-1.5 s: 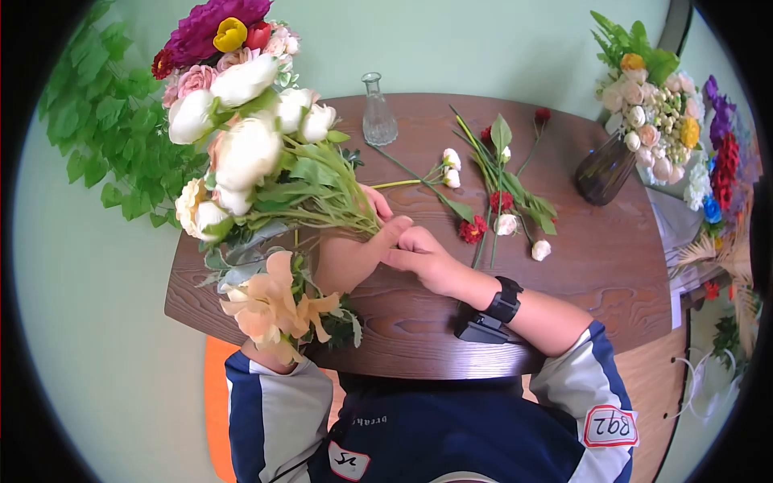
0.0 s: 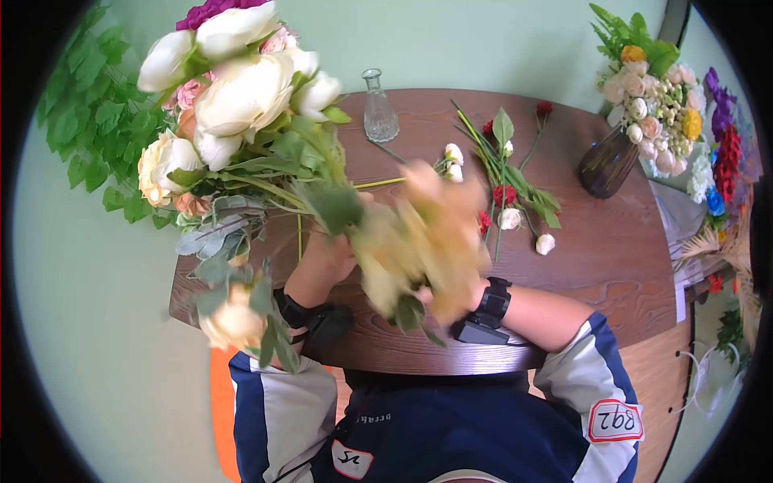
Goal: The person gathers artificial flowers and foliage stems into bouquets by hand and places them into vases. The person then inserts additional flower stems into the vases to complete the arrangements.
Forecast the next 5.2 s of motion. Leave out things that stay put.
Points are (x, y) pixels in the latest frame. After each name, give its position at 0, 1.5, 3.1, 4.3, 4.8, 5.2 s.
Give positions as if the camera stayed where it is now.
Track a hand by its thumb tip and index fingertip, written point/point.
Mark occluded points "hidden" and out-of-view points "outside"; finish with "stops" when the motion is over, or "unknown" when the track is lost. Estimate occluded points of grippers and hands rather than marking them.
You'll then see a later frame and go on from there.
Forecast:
bouquet of white, peach and yellow flowers: (278, 181) (334, 202) (262, 162) (299, 175) (310, 181) (364, 196)
pale pink two-bloom flower stem: (437, 173) (437, 173) (426, 179) (530, 110) (544, 107) (554, 116)
red carnation stem: (481, 222) (481, 222) (481, 222) (515, 76) hidden hidden
left hand: (357, 224)/(367, 201) (411, 239)/(407, 261) (311, 177)/(318, 174) (351, 218)/(353, 202) (356, 208)/(360, 208) (352, 287)/(344, 296)
right hand: (370, 280)/(355, 268) (389, 251)/(375, 254) (423, 207)/(415, 177) (540, 114)/(518, 86) (523, 128)/(520, 65) (481, 185)/(470, 152)

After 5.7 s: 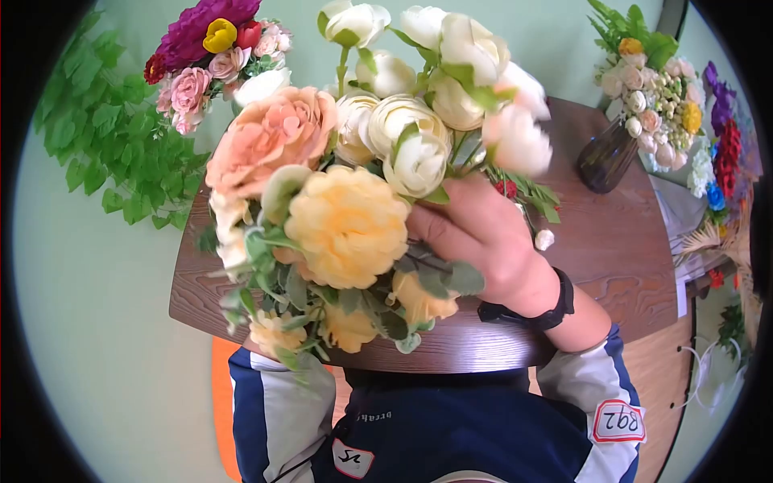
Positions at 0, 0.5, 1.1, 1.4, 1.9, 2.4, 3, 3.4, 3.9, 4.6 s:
bouquet of white, peach and yellow flowers: (356, 193) (330, 174) (228, 169) (184, 156) (214, 165) (259, 157) (296, 172) (334, 187) (345, 190) (316, 196)
pale pink two-bloom flower stem: (495, 151) (456, 151) (206, 120) (159, 101) (211, 123) (280, 108) (350, 126) (415, 151) (414, 172) (354, 207)
pale pink two-bloom flower stem: hidden hidden (314, 181) (314, 181) (311, 251) (398, 246) (458, 134) (471, 131) (468, 173) (400, 226)
left hand: (365, 167)/(357, 183) (356, 219)/(349, 240) (299, 161)/(288, 200) (241, 150)/(239, 188) (270, 179)/(270, 177) (308, 205)/(301, 176) (339, 205)/(334, 195) (339, 201)/(337, 190) (328, 204)/(328, 194) (308, 210)/(312, 201)
right hand: (433, 232)/(410, 198) (404, 245)/(370, 212) (486, 185)/(482, 183) (386, 255)/(365, 242) (311, 259)/(300, 247) (399, 230)/(402, 227) (399, 181)/(406, 170) (392, 187)/(399, 181) (385, 222)/(386, 213) (381, 253)/(389, 240)

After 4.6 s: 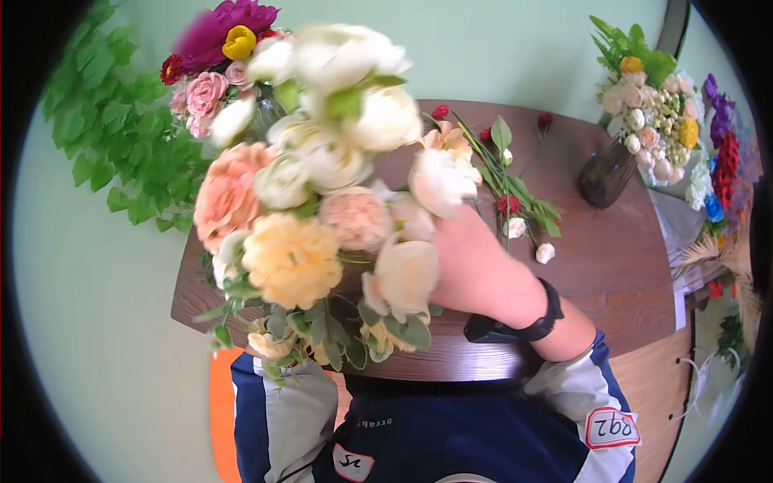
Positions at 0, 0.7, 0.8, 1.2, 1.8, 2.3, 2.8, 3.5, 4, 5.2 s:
bouquet of white, peach and yellow flowers: (332, 205) (280, 173) (275, 170) (272, 174) (277, 180) (268, 172) (247, 184) (156, 179) (215, 90) (337, 140)
pale pink two-bloom flower stem: (417, 235) (270, 154) (253, 149) (250, 145) (263, 151) (249, 141) hidden hidden hidden hidden
small clear glass vase: (388, 119) (388, 119) (388, 119) (388, 119) hidden hidden (378, 121) (390, 230) (402, 253) hidden
red carnation stem: (497, 198) (497, 198) (497, 214) (459, 186) stops
red and white carnation stem: (510, 210) (510, 210) (496, 210) (425, 202) (425, 202) (458, 193) (473, 192) stops
leafy red and white carnation stem: (537, 217) (537, 217) (529, 222) (455, 215) (449, 225) (498, 203) (506, 196) stops
left hand: (324, 218)/(327, 210) (333, 208)/(340, 195) (327, 211)/(336, 197) (337, 213)/(344, 195) (333, 233)/(341, 208) (298, 214)/(309, 211) (305, 182)/(307, 203) (242, 153)/(254, 215) (327, 76)/(314, 158) (390, 133)/(399, 148)
right hand: (396, 261)/(404, 249) (531, 213)/(540, 210) (508, 211)/(517, 205) (497, 198)/(491, 184) (460, 203)/(449, 196) (503, 172)/(489, 166) (374, 119)/(397, 88) (378, 226)/(385, 205) (387, 251)/(389, 234) (402, 227)/(393, 208)

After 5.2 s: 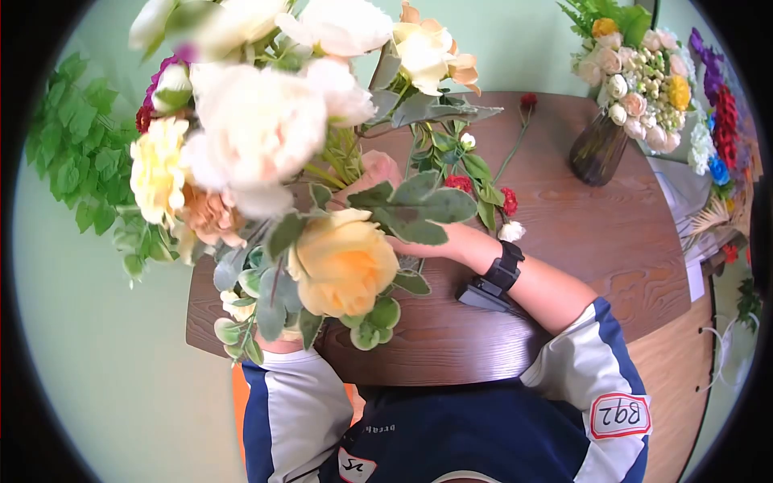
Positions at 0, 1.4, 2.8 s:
right hand: (377, 238)/(368, 220) (405, 262)/(389, 240) (472, 159)/(469, 157)

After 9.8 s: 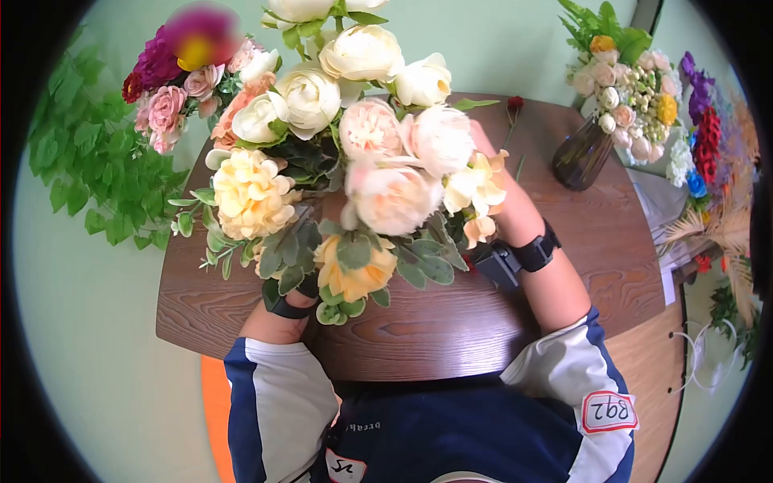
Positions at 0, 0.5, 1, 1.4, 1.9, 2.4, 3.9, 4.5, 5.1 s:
bouquet of white, peach and yellow flowers: hidden hidden hidden (354, 164) (359, 165) (379, 188) (404, 185) (389, 189) (391, 182)
branching stem with pale bloom and buds: hidden (438, 149) (506, 116) (586, 84) (667, 113) (652, 107) (554, 15) (540, 21) (529, 25)
red and white carnation stem: hidden (452, 186) (441, 205) hidden hidden hidden hidden hidden hidden
right hand: (427, 163)/(422, 142) (482, 193)/(468, 176) (439, 180)/(434, 176) (610, 80)/(601, 70) (749, 208)/(750, 197) (733, 166)/(720, 126) (547, 15)/(526, 3) (471, 127)/(453, 113) (486, 163)/(472, 143)

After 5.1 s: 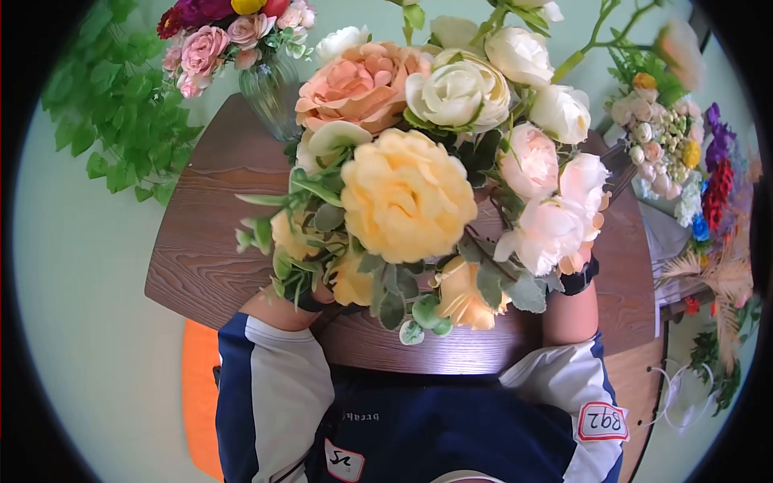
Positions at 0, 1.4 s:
branching stem with pale bloom and buds: (592, 51) (551, 92)
left hand: (331, 159)/(360, 151) (363, 144)/(392, 140)
right hand: (532, 169)/(520, 147) (510, 177)/(497, 133)

